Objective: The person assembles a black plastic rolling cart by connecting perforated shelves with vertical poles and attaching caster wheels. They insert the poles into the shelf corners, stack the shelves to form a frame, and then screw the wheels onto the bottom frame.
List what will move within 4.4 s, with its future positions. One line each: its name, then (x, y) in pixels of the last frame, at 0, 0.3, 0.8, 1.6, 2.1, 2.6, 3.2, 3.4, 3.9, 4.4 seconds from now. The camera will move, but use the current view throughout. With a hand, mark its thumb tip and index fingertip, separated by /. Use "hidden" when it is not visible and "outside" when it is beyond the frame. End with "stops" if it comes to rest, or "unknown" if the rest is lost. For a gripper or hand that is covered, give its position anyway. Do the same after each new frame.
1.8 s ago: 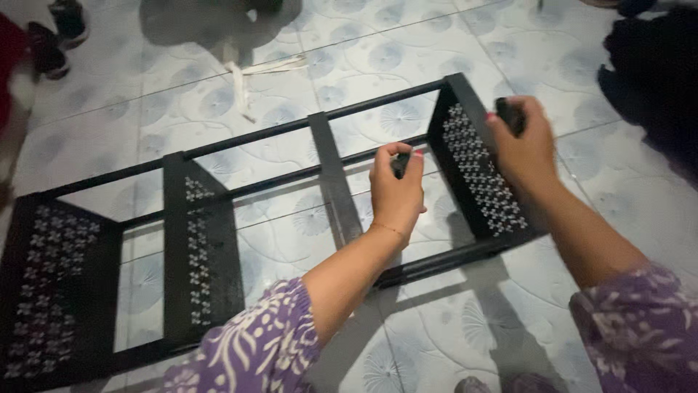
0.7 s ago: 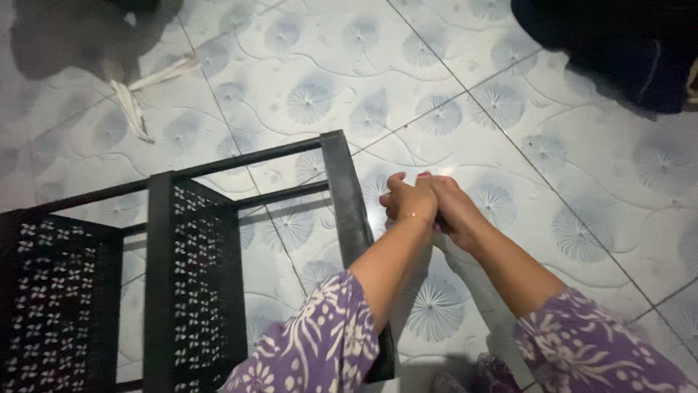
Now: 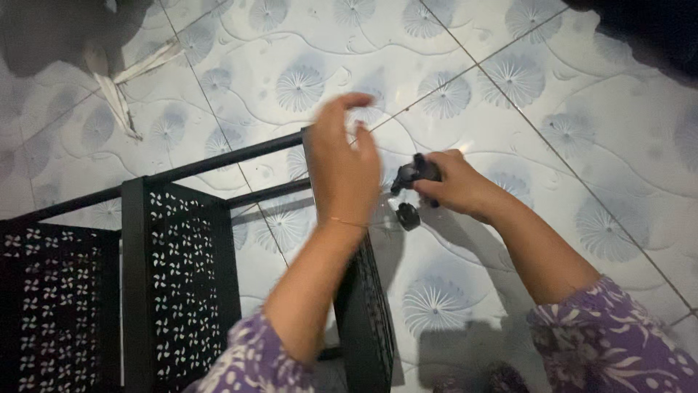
black plastic shelf cart: (185, 273) (178, 282) (174, 280) (169, 287) (172, 270) (183, 252) (189, 230) (187, 225) (194, 214) (190, 214)
black caster wheel: (421, 171) (362, 147) (338, 142) (337, 151) (332, 87) (332, 87) (308, 11) outside outside outside
black caster wheel: hidden (387, 193) (387, 193) (387, 193) (387, 193) (402, 177) (422, 157) (433, 168) (438, 173) (415, 194)
left hand: (359, 139)/(361, 117) (316, 134)/(318, 137) (309, 139)/(315, 144) (323, 150)/(325, 151) (353, 132)/(323, 96) (408, 153)/(398, 113) (363, 103)/(314, 60) (404, 179)/(359, 133) (385, 159)/(365, 117) (390, 166)/(347, 140)
right hand: (416, 187)/(418, 179) (357, 167)/(360, 140) (337, 154)/(329, 139) (326, 121)/(334, 129) (386, 116)/(374, 119) (378, 180)/(379, 162) (411, 136)/(413, 146) (425, 142)/(419, 153) (420, 160)/(420, 172) (416, 163)/(417, 180)

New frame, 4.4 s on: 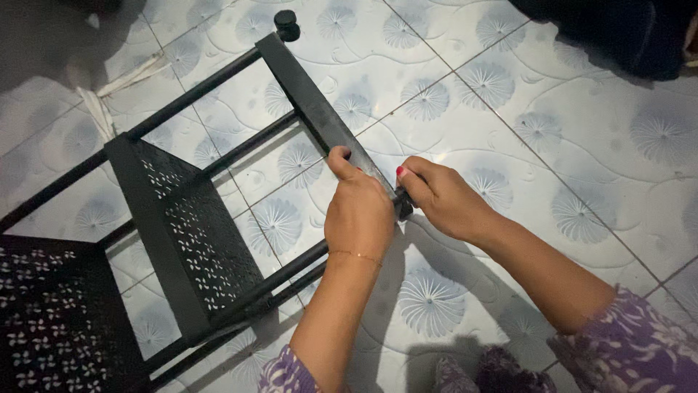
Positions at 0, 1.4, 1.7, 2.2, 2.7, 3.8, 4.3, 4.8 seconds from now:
black plastic shelf cart: (185, 229) (186, 228) (184, 222) (186, 218) (188, 199) (151, 205) (106, 203) (71, 164)
black caster wheel: (287, 25) (301, 33) (297, 34) (294, 33) (308, 18) (307, 18) hidden hidden
black caster wheel: (405, 196) (415, 201) (409, 201) (403, 198) (393, 143) (371, 69) hidden hidden
black caster wheel: (404, 211) hidden hidden (413, 219) (420, 201) (406, 222) (426, 179) (378, 99)
left hand: (377, 177)/(336, 154) (396, 225)/(348, 191) (399, 250)/(390, 247) (383, 239)/(373, 233) (391, 232)/(377, 225) (388, 228)/(362, 200) (398, 181)/(345, 154) (325, 142)/(301, 103)
right hand: (402, 173)/(403, 189) (403, 221)/(391, 200) (403, 225)/(393, 210) (407, 218)/(401, 215) (408, 194)/(403, 207) (401, 198)/(402, 216) (429, 161)/(397, 148) (364, 127)/(353, 108)

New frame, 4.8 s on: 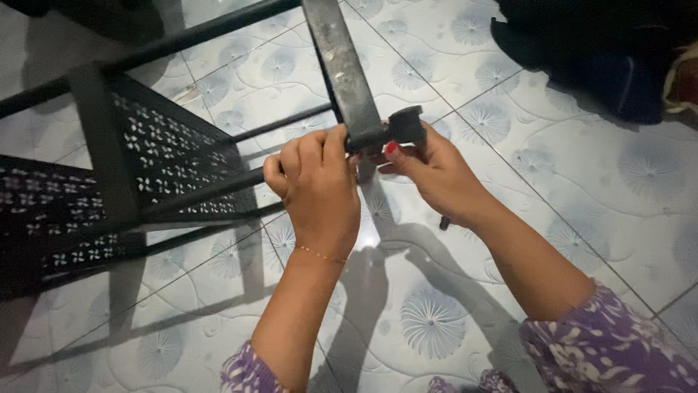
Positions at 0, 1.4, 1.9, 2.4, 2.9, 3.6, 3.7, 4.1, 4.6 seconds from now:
black plastic shelf cart: (169, 153) (220, 159) (232, 162) (225, 164) (210, 161) (206, 172) (206, 172) (285, 167) (278, 192)
black caster wheel: hidden (410, 167) (442, 266) (441, 263) (435, 262) (442, 265) (442, 265) (499, 253) (479, 289)
black caster wheel: (406, 126) (422, 43) (455, 49) (449, 43) (443, 39) (448, 40) (448, 40) (506, 33) (489, 88)
black caster wheel: (445, 222) (442, 224) (460, 218) (452, 235) (446, 236) (484, 225) (490, 223) (558, 227) (545, 271)
left hand: (358, 159)/(343, 125) (411, 237)/(393, 232) (424, 204)/(400, 227) (423, 196)/(402, 212) (417, 201)/(400, 215) (313, 212)/(290, 195) (258, 208)/(197, 214) (187, 204)/(157, 240) (176, 235)/(170, 238)
right hand: (391, 149)/(382, 135) (431, 233)/(426, 211) (444, 225)/(449, 210) (452, 220)/(449, 224) (455, 221)/(451, 223) (426, 194)/(433, 169) (379, 227)/(381, 187) (339, 231)/(348, 201) (353, 259)/(368, 248)

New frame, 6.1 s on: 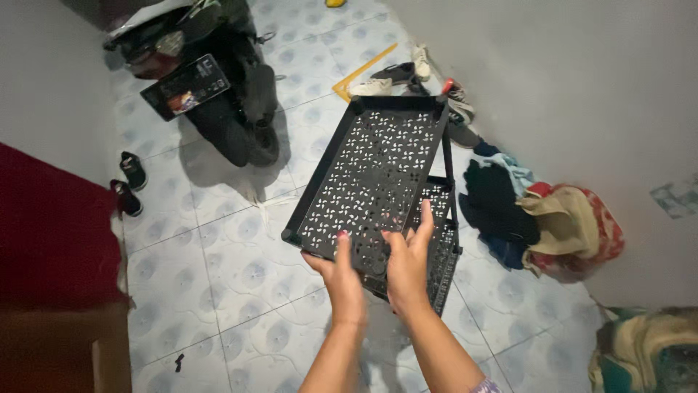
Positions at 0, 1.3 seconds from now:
black plastic shelf cart: (376, 196) (435, 231)
left hand: (344, 244)/(308, 242) (343, 192)/(344, 183)
right hand: (390, 232)/(425, 202) (532, 246)/(527, 235)

